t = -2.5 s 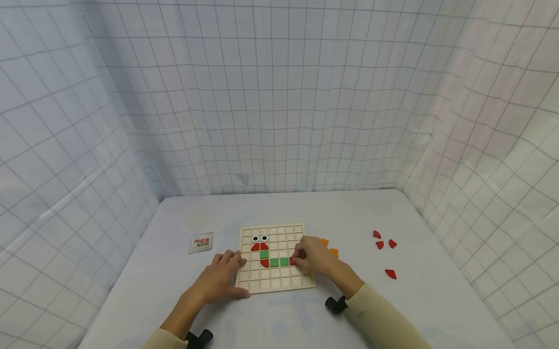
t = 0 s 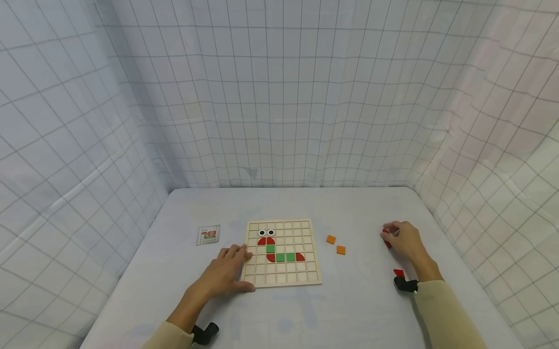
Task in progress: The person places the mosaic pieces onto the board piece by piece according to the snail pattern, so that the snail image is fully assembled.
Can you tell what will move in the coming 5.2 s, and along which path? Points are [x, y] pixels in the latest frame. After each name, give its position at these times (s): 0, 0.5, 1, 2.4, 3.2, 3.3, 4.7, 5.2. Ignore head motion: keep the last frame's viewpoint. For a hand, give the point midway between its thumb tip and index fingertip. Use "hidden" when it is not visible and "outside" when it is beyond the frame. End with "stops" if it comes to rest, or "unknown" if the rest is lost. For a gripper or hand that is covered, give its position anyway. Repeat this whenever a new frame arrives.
red quarter-circle mosaic piece: [385, 231] [384, 230] [383, 231] [304, 237] [284, 238] [283, 238] stops
right hand: [373, 231] [372, 233] [370, 230] [295, 237] [274, 235] [273, 235] [270, 239] [297, 235]

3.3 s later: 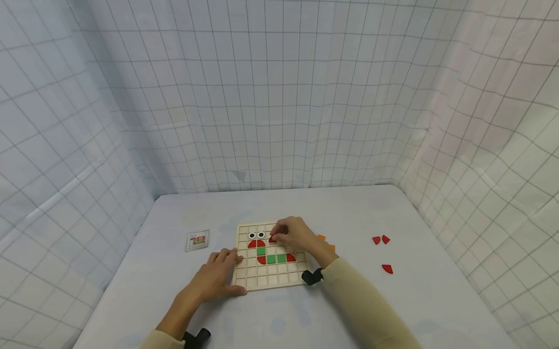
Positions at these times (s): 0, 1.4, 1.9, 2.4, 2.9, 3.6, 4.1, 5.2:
red quarter-circle mosaic piece: [376, 239] [376, 239] [376, 239] [376, 240] [376, 240] [375, 242] [373, 242] [360, 238]
right hand: [263, 237] [261, 241] [287, 236] [338, 237] [364, 244] [365, 245] [363, 246] [351, 243]

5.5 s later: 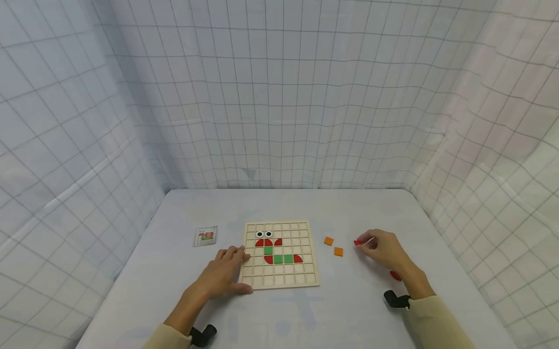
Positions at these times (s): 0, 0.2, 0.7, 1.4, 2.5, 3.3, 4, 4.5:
red quarter-circle mosaic piece: [358, 242] [351, 241] [329, 241] [300, 246] [278, 248] stops
right hand: [350, 245] [342, 244] [322, 245] [291, 248] [269, 253] [268, 251] [273, 248] [295, 240]

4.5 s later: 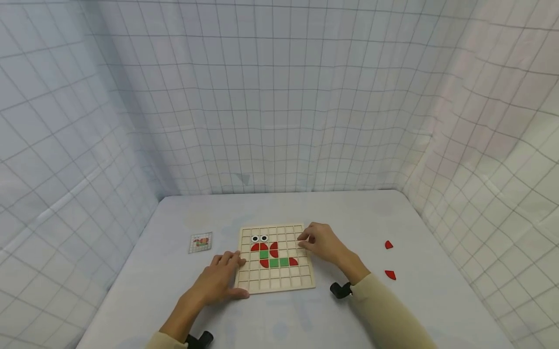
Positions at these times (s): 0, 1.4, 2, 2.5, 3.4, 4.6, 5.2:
orange square mosaic piece: hidden [323, 243] [322, 243] [321, 242] [308, 241] [289, 245] [285, 244]
right hand: [290, 243] [315, 246] [314, 245] [313, 244] [299, 243] [280, 245] [275, 245]

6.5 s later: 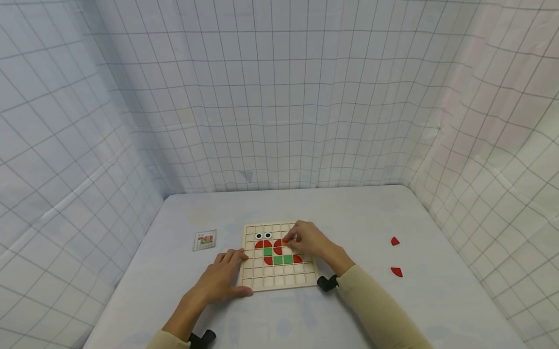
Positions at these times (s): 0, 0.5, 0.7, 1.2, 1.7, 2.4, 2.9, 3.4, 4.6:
orange square mosaic piece: hidden hidden hidden hidden [338, 250] [337, 250] [333, 249] [323, 248] [293, 251]
right hand: [278, 244] [294, 242] [302, 243] [322, 248] [329, 252] [329, 250] [325, 250] [315, 250] [285, 251]

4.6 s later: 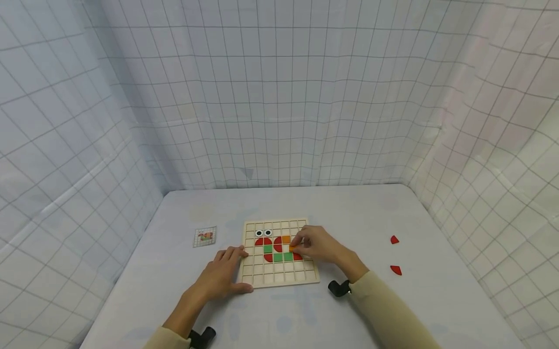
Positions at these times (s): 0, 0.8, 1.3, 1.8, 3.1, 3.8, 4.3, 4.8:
red quarter-circle mosaic piece: [394, 239] [394, 239] [394, 239] [394, 239] [392, 237] [391, 237] [382, 234] [362, 234]
right hand: [285, 249] [280, 249] [278, 248] [301, 243] [377, 240] [377, 240] [370, 238] [350, 237]

